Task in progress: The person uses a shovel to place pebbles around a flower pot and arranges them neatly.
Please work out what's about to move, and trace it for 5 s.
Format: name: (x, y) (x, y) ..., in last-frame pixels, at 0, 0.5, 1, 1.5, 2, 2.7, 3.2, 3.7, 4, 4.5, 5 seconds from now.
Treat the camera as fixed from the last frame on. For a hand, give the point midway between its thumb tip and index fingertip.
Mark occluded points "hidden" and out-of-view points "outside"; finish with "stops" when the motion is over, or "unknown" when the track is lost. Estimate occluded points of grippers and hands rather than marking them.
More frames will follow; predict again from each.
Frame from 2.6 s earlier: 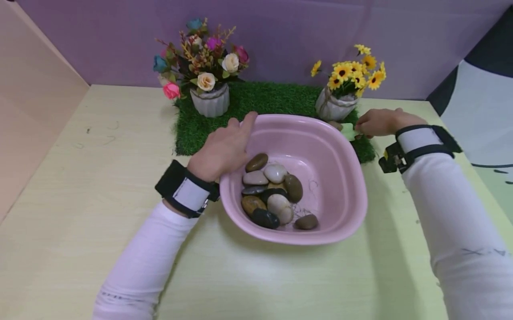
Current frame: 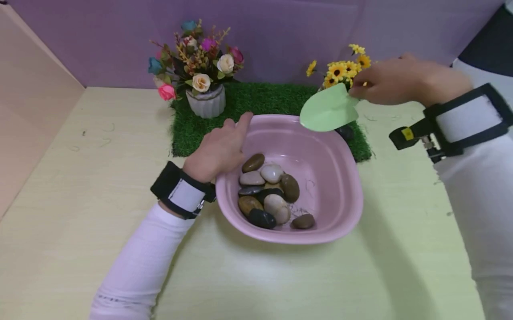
light green shovel: (332, 108) (298, 138) (294, 151) (293, 154) (288, 159) (278, 161) (270, 161) (264, 170) (264, 170) (284, 155) (305, 162)
large white pebble: (275, 204) (275, 204) (275, 204) (275, 204) (275, 204) (275, 204) (285, 208) (305, 198) stops
small white pebble: (272, 172) (272, 172) (272, 172) (272, 172) (265, 171) (257, 173) (243, 186) (242, 189) (241, 191) (248, 209) (248, 209)
long amber-brown pebble: hidden hidden hidden hidden hidden hidden (249, 173) (256, 184) (264, 197) (273, 209) (273, 209)
right hand: (350, 94) (311, 120) (308, 136) (312, 135) (306, 145) (298, 144) (296, 141) (281, 159) (287, 156) (306, 137) (326, 149)

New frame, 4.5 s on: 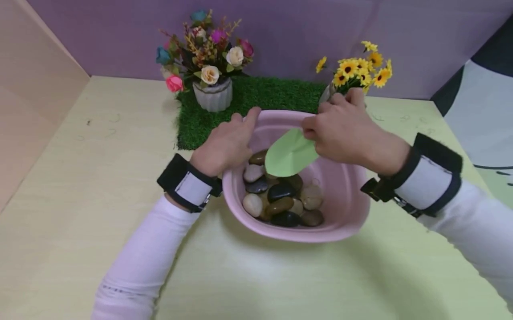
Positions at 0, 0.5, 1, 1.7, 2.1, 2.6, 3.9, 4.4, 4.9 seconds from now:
light green shovel: (293, 152) (313, 160) (311, 165) (309, 165) (302, 164) (299, 169) (293, 175) (292, 179) (290, 180)
long amber-brown pebble: (280, 205) (280, 205) (280, 205) (280, 205) (280, 205) (280, 205) (278, 214) stops
right hand: (316, 134) (336, 147) (328, 150) (325, 147) (325, 147) (318, 153) (304, 158) (307, 163) (307, 165)

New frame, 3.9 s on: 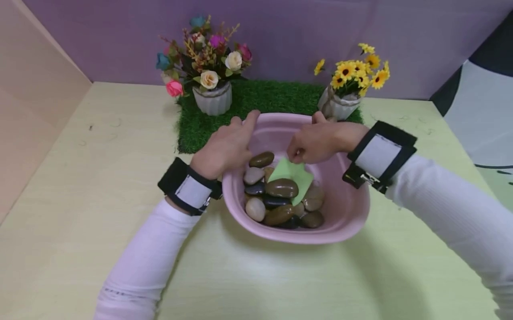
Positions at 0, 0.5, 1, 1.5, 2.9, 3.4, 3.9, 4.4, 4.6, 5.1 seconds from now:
light green shovel: (292, 177) (291, 180) (289, 181) (290, 184) (302, 147) (307, 127) (310, 107) (313, 98) (315, 96) (320, 94)
olive-brown oval pebble: (282, 188) (284, 186) (283, 186) (285, 188) (298, 145) (303, 124) (305, 103) (309, 92) (312, 89) (317, 88)
long black pebble: (276, 201) (275, 200) (272, 197) (274, 201) (282, 156) (286, 131) (286, 107) (292, 92) (295, 90) (300, 87)
right hand: (303, 160) (305, 165) (305, 166) (305, 168) (317, 137) (324, 120) (326, 102) (329, 93) (334, 91) (338, 88)

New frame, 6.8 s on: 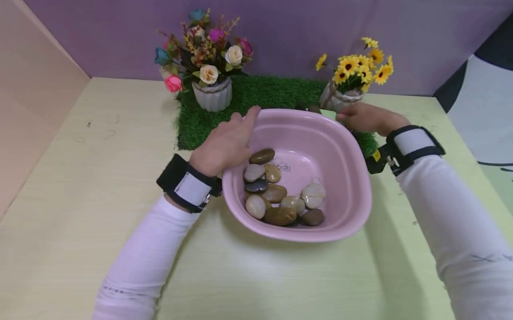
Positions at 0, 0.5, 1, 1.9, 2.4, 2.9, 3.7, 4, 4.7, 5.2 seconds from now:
light green shovel: (328, 115) (328, 116) (327, 114) (321, 110) (331, 103) (320, 76) (301, 128) (312, 141) (333, 162) (336, 181)
large white pebble: (313, 196) (313, 196) (313, 196) (313, 196) (313, 196) (313, 196) (313, 196) (313, 196) (313, 196) (304, 189)
right hand: (333, 121) (328, 123) (334, 121) (336, 113) (352, 93) (355, 74) (324, 110) (331, 116) (351, 146) (355, 158)

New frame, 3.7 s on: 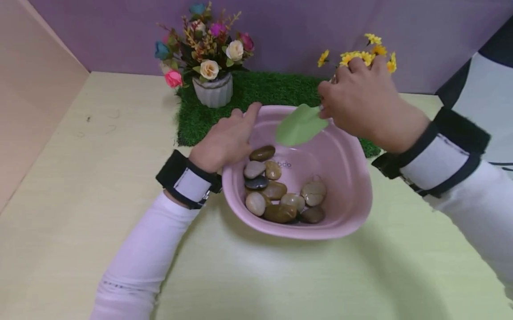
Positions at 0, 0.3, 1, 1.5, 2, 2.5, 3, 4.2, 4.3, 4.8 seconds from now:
light green shovel: (302, 125) (313, 139) (334, 160) (337, 179) (317, 142) (313, 152) (322, 168) (294, 152) (300, 156) (320, 170)
large white pebble: (313, 192) (313, 192) (313, 192) (304, 187) (293, 177) (293, 177) (302, 184) (297, 179) (302, 183) (304, 189)
right hand: (326, 107) (333, 114) (352, 144) (356, 156) (339, 128) (333, 136) (338, 154) (309, 130) (314, 131) (334, 152)

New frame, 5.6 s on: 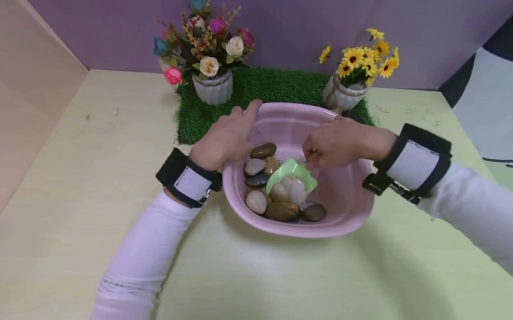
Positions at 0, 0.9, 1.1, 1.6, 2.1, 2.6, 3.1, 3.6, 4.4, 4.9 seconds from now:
light green shovel: (294, 178) (293, 173) (292, 172) (293, 184) (291, 186) (301, 177) (304, 133) (300, 105) (314, 76) (320, 80)
large white pebble: (294, 189) (291, 188) (289, 187) (295, 200) (295, 203) (307, 187) (311, 144) (303, 113) (312, 77) (315, 80)
round beige pebble: (280, 193) (271, 188) (271, 187) (276, 204) (273, 205) (283, 191) (282, 144) (276, 107) (291, 66) (299, 70)
right hand: (310, 166) (307, 160) (306, 159) (309, 170) (309, 174) (323, 163) (328, 125) (328, 104) (341, 81) (343, 85)

